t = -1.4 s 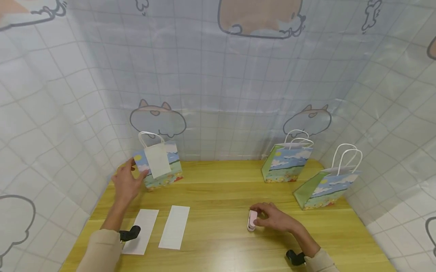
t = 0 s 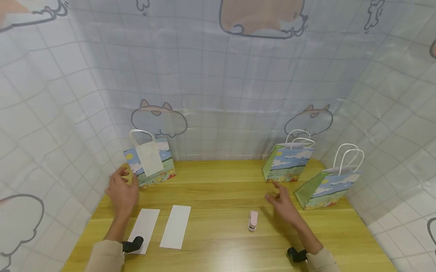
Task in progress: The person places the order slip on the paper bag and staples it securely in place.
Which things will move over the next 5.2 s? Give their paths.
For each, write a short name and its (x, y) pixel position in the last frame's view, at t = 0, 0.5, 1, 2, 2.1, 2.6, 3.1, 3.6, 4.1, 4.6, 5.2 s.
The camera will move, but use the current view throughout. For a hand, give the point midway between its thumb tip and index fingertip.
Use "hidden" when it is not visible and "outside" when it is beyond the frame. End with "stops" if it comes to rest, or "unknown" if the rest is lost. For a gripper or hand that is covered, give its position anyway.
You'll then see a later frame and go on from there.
landscape-print paper bag: (288, 162) (288, 162) (288, 162) (277, 161) (276, 161) (271, 161) (267, 163) (263, 166) (262, 166) stops
left hand: (121, 172) (150, 183) (164, 203) (173, 209) (174, 209) (176, 210) (176, 212) (177, 212) (176, 214) (177, 215) (179, 212)
right hand: (264, 189) (287, 173) (294, 166) (286, 164) (284, 164) (281, 164) (280, 163) (275, 162) (271, 164) (268, 166) (268, 168)

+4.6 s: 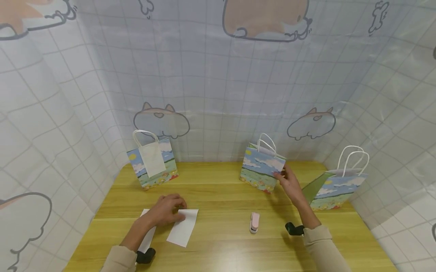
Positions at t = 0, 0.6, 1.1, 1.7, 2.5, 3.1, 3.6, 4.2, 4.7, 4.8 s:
landscape-print paper bag: (262, 168) (262, 169) (259, 170) (252, 173) (243, 176) (237, 179) (232, 183) (227, 184) stops
white order slip: (183, 227) (183, 226) (183, 222) (182, 220) (187, 218) (195, 215) (201, 212) (205, 206) (209, 202) (210, 201)
left hand: (179, 216) (181, 212) (181, 208) (180, 204) (182, 201) (188, 200) (191, 200) (194, 200) (198, 198) (198, 198)
right hand: (270, 168) (270, 170) (267, 172) (261, 174) (252, 175) (246, 179) (241, 181) (238, 185) stops

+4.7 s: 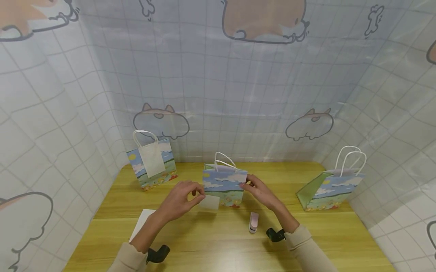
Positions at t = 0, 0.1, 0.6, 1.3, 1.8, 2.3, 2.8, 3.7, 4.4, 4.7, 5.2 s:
landscape-print paper bag: (224, 186) (224, 186) (222, 188) (220, 191) (219, 193) (219, 194) stops
white order slip: (209, 202) (210, 202) (214, 199) (217, 195) stops
left hand: (198, 199) (199, 198) (203, 195) (205, 189) (207, 185) stops
right hand: (236, 187) (235, 187) (233, 188) (231, 190) (228, 189) (228, 190) (228, 191) (228, 190) (226, 183) (223, 181) (223, 182)

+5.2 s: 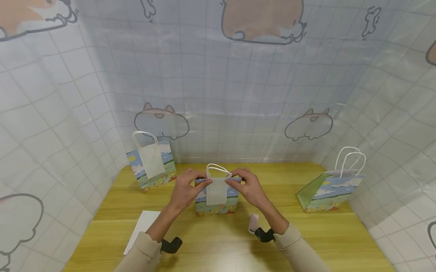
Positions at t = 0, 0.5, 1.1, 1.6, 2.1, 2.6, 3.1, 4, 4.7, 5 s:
right hand: (221, 181) (221, 182) (233, 185) (238, 202) (245, 214) (246, 219) (247, 220) (250, 224) (250, 227) (249, 222)

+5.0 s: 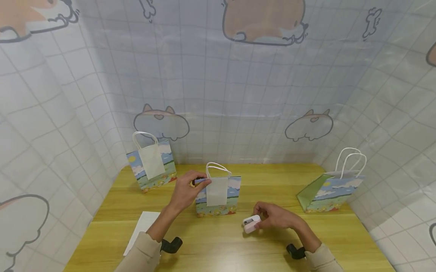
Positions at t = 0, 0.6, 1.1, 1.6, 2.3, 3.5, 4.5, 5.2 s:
small pink stapler: (252, 224) (253, 210) (253, 200) (255, 191) (252, 173) (233, 167) (224, 174) (221, 174)
right hand: (250, 223) (248, 210) (248, 200) (249, 190) (247, 171) (227, 168) (215, 175) (212, 176)

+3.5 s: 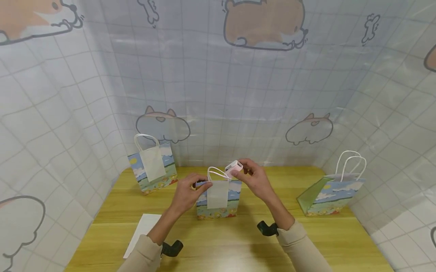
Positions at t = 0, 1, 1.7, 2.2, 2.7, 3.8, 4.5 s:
small pink stapler: (234, 168) (224, 175) (221, 176) stops
right hand: (228, 170) (216, 176) (212, 178) (211, 175) (211, 176) (211, 177) (213, 184)

